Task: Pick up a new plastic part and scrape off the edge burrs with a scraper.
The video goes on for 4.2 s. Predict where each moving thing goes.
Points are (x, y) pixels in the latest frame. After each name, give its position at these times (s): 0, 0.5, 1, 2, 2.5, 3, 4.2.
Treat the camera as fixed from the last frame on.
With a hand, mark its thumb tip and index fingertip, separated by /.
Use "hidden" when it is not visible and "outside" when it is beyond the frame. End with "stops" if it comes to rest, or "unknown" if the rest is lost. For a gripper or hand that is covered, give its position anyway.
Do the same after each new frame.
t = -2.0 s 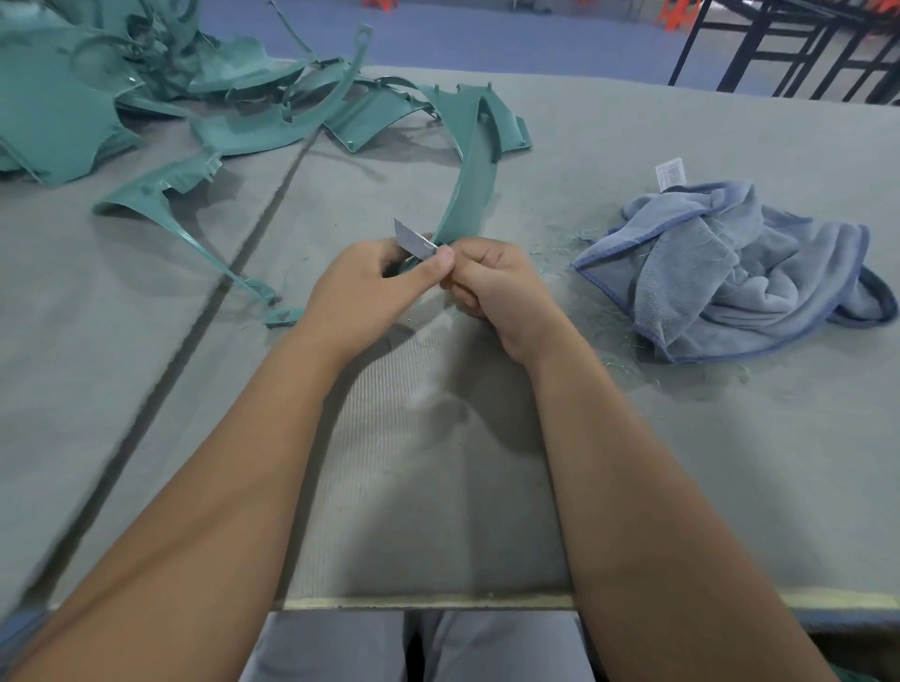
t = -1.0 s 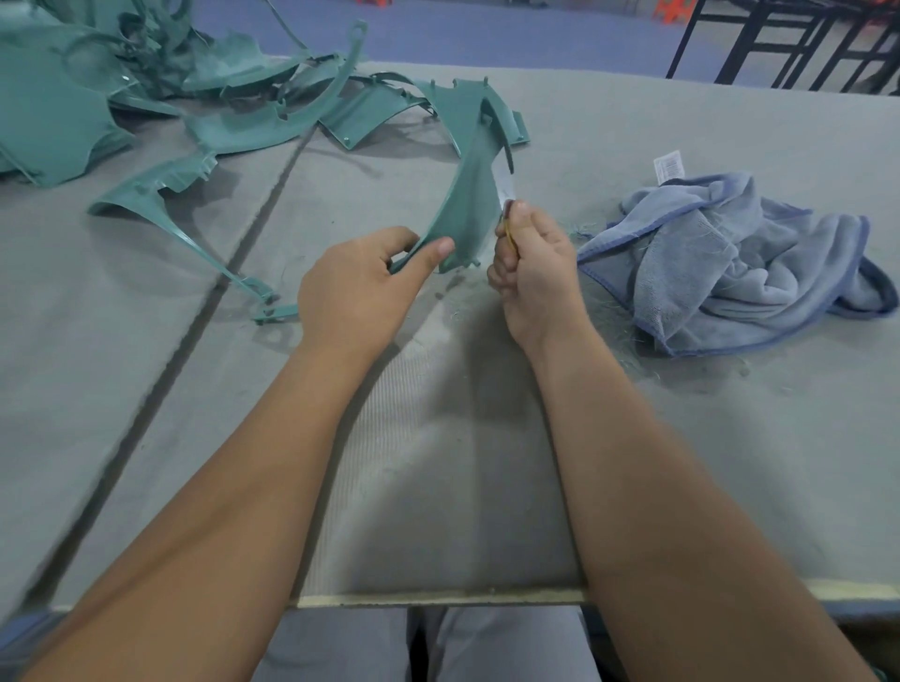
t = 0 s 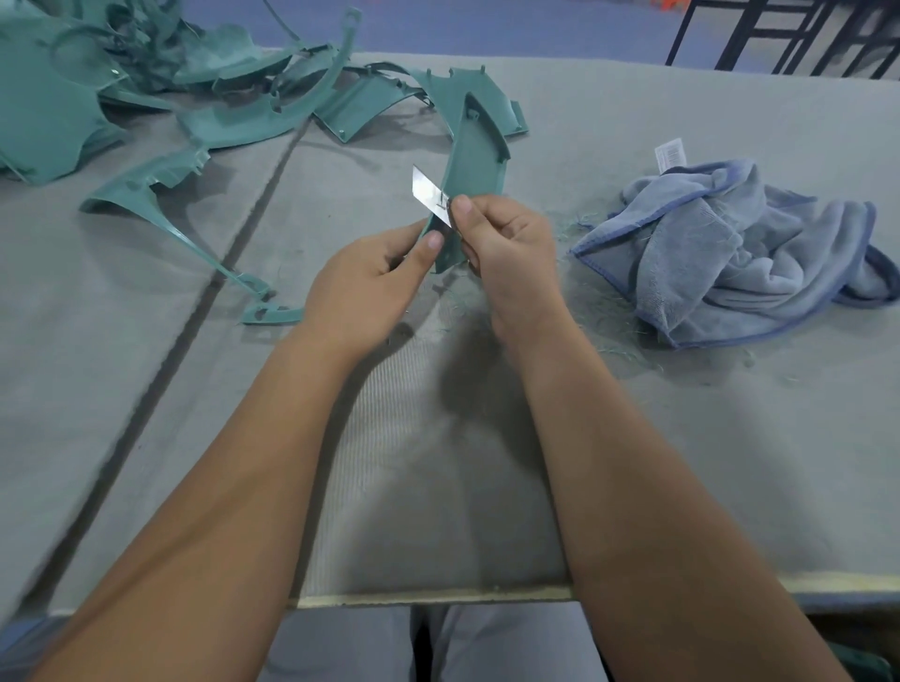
curved teal plastic part: (472, 172) (461, 214) (477, 177) (466, 203) (437, 189) (437, 191) (443, 199)
yellow-handled scraper knife: (443, 211) (488, 166) (444, 216) (514, 169) (496, 149) (488, 124) (475, 132)
left hand: (435, 227)/(454, 218) (429, 240)/(444, 234) (427, 245)/(408, 281) (426, 248)/(409, 288) (411, 231)/(385, 280) (409, 232)/(380, 278) (416, 240)/(392, 277)
right hand: (457, 209)/(451, 230) (498, 158)/(489, 186) (457, 211)/(455, 238) (514, 156)/(513, 187) (495, 160)/(457, 172) (492, 129)/(471, 129) (484, 143)/(472, 171)

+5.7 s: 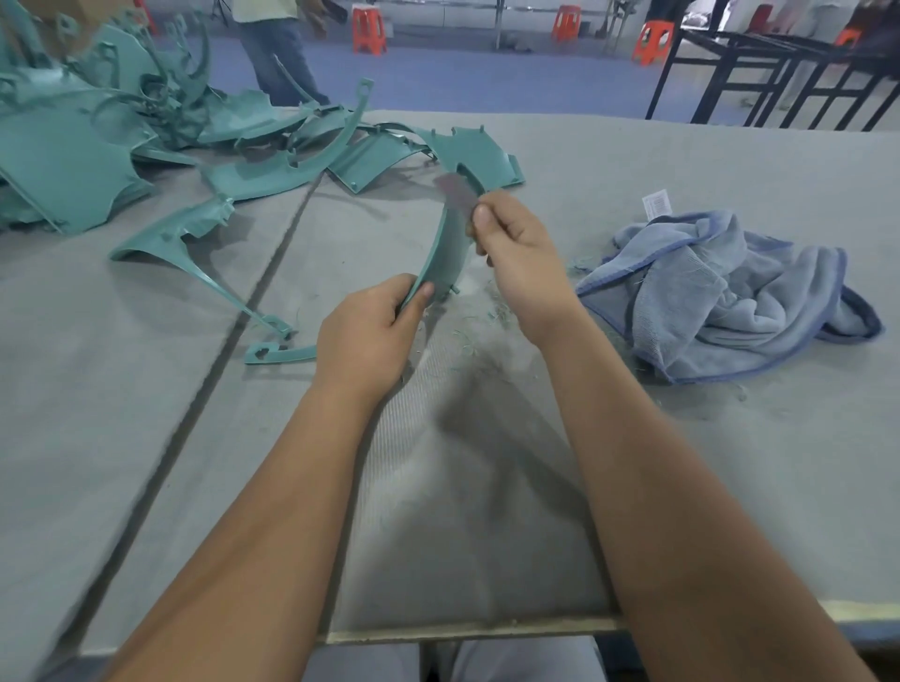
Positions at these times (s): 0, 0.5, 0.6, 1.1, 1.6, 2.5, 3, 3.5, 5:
curved teal plastic part: (446, 256) (448, 254) (449, 255) (441, 262) (457, 272) (547, 191) (443, 230) (432, 275) (409, 223)
yellow-handled scraper knife: (465, 202) (467, 189) (468, 192) (445, 250) (569, 227) (476, 247) (448, 277) (471, 258) (435, 307)
left hand: (423, 280)/(399, 323) (425, 285)/(399, 320) (425, 285)/(399, 320) (420, 278)/(393, 323) (430, 291)/(448, 263) (355, 266)/(389, 249) (339, 223)/(408, 237) (418, 288)/(421, 271) (407, 281)/(415, 255)
right hand: (479, 213)/(472, 234) (480, 200)/(472, 219) (480, 202)/(476, 225) (458, 256)/(454, 279) (564, 228)/(547, 241) (498, 253)/(503, 267) (457, 280)/(459, 305) (484, 261)/(469, 289) (445, 289)/(451, 330)

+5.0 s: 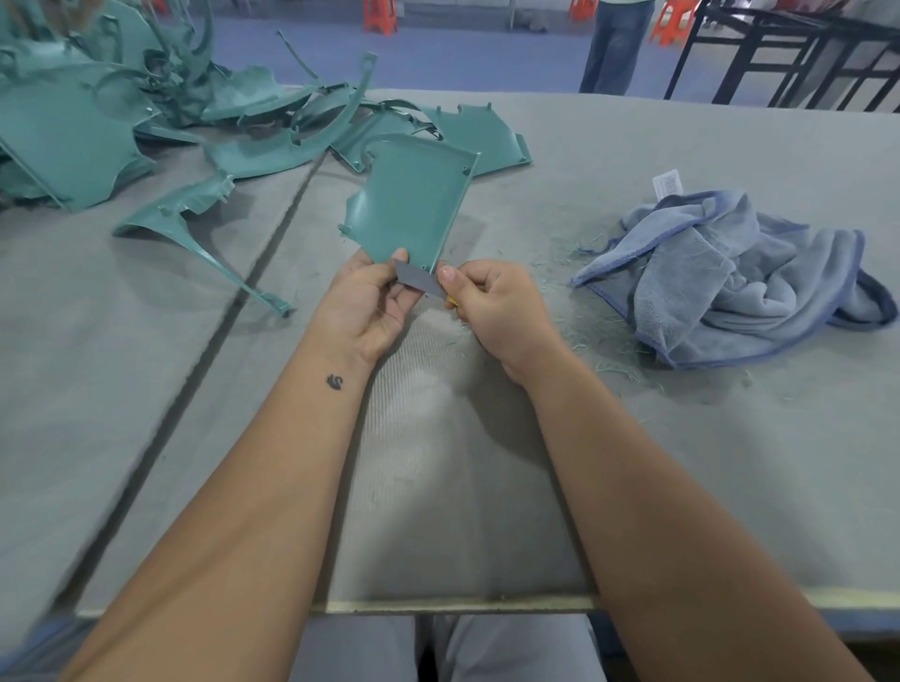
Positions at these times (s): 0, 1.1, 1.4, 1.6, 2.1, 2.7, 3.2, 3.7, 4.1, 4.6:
curved teal plastic part: (408, 200) (409, 204) (412, 204) (435, 229) (429, 225) (422, 220) stops
yellow-handled scraper knife: (433, 285) (441, 283) (444, 278) (487, 247) (542, 226) (520, 227) (505, 232) (511, 233) (456, 270) (443, 280)
left hand: (406, 260)/(413, 232) (413, 259)/(422, 238) (413, 260)/(424, 238) (427, 278)/(438, 252) (408, 252)/(417, 234) (413, 260)/(414, 242) (410, 261)/(411, 240) stops
right hand: (444, 267)/(449, 310) (452, 263)/(448, 300) (455, 261)/(458, 301) (501, 235)/(489, 258) (531, 233)/(537, 226) (524, 232)/(514, 251) (511, 243)/(509, 269) (515, 243)/(514, 269) (467, 274)/(481, 305) (456, 283)/(469, 312)

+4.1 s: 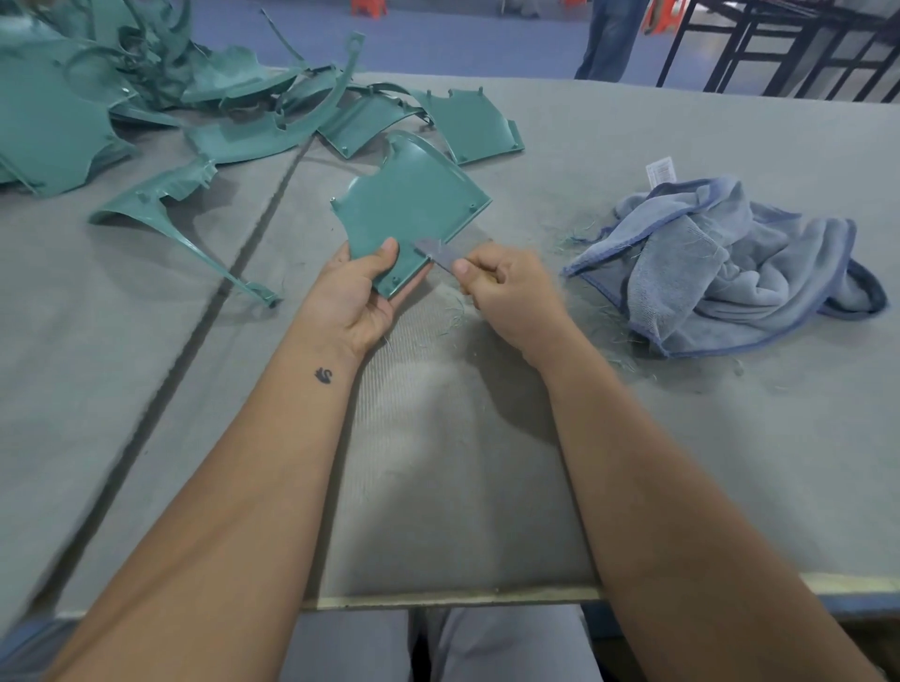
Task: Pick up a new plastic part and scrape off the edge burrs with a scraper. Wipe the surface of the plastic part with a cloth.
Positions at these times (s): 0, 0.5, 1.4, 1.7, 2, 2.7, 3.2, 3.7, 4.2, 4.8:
curved teal plastic part: (408, 204) (409, 203) (426, 204) (419, 192) (425, 210) (418, 209) (391, 197) (380, 188) (428, 215) (333, 176)
yellow-handled scraper knife: (447, 259) (434, 269) (497, 178) (426, 221) (466, 200) (458, 224) (477, 233) (482, 302) stops
blue-grey cloth: (724, 267) (724, 267) (724, 267) (724, 267) (724, 267) (724, 267) (724, 267) (724, 267) (701, 255) (645, 267)
left hand: (397, 247)/(396, 224) (396, 244)/(397, 222) (384, 235)/(406, 234) (377, 235)/(402, 230) (382, 237)/(401, 232) (375, 239)/(393, 231) (351, 228)/(358, 220) (338, 222)/(345, 206) (375, 226)/(389, 210) (295, 219)/(303, 204)
right hand: (459, 262)/(473, 294) (447, 272)/(461, 302) (510, 184)/(495, 233) (441, 224)/(451, 269) (476, 207)/(486, 261) (465, 231)/(483, 278) (480, 234)/(500, 274) (595, 219)/(607, 188) (637, 211)/(618, 208) (483, 281)/(502, 238)

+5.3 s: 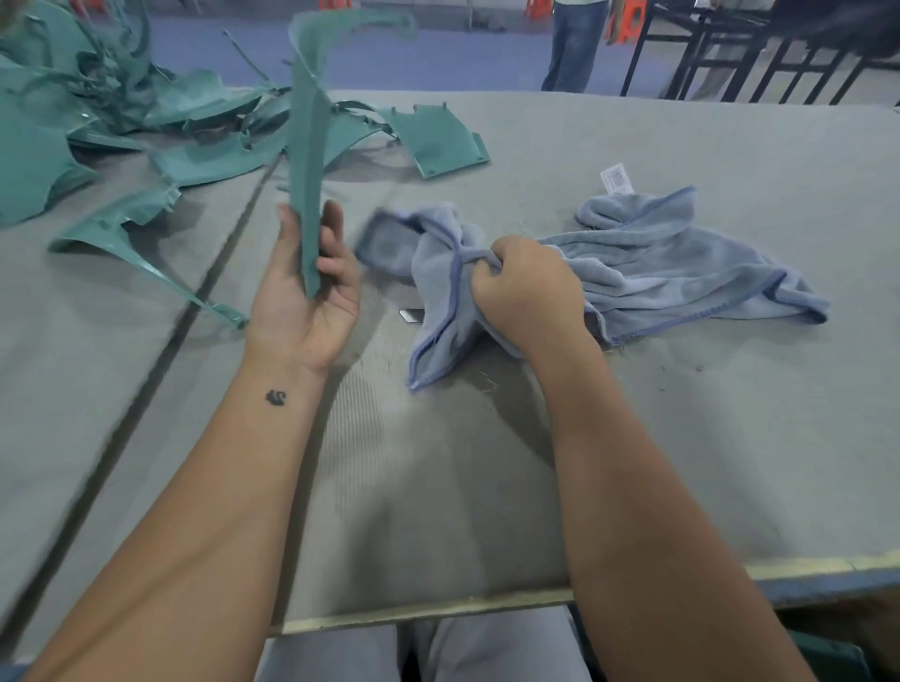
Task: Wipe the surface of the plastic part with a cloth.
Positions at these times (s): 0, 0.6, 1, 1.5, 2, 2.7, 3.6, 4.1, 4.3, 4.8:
curved teal plastic part: (307, 155) (366, 213) (355, 201) (344, 206) (363, 187) (409, 224) (397, 218) (367, 227) (369, 231) (368, 237)
blue-grey cloth: (612, 274) (647, 269) (622, 280) (627, 276) (627, 284) (639, 280) (643, 276) (614, 286) (615, 286) (605, 288)
left hand: (291, 213)/(331, 209) (331, 232)/(341, 223) (329, 236)/(322, 217) (360, 260)/(326, 230) (392, 249)/(395, 224) (417, 285)/(424, 254) (400, 268)/(395, 238) (345, 237)/(410, 249) (337, 241)/(411, 248) (331, 237)/(408, 248)
right hand: (490, 255)/(507, 281) (578, 203)/(583, 234) (448, 253)/(426, 236) (459, 220)/(464, 228) (438, 252)/(438, 268) (487, 241)/(486, 262) (508, 232)/(501, 232) (393, 288)/(389, 297) (401, 271)/(389, 271) (384, 291)/(372, 290)

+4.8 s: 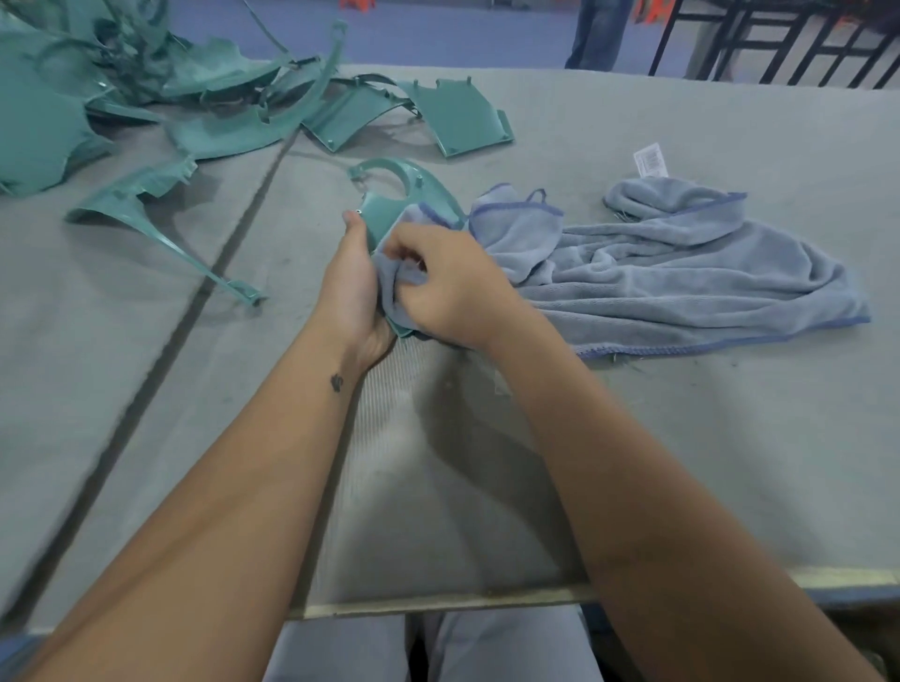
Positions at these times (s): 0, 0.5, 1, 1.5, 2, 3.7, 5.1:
curved teal plastic part: (388, 214) (412, 255) (397, 259) (383, 218) (419, 204) (394, 171) (410, 218)
blue-grey cloth: (640, 274) (651, 262) (646, 266) (637, 270) (641, 271) (658, 268) hidden
left hand: (350, 213)/(429, 227) (364, 214)/(414, 211) (347, 206)/(426, 209) (351, 213)/(434, 217) (348, 215)/(417, 215) (424, 221)/(422, 197) (400, 278)/(418, 244)
right hand: (404, 271)/(391, 269) (441, 183)/(420, 163) (429, 210)/(417, 207) (389, 290)/(401, 286) (405, 302)/(403, 305) (476, 219)/(456, 232) unknown

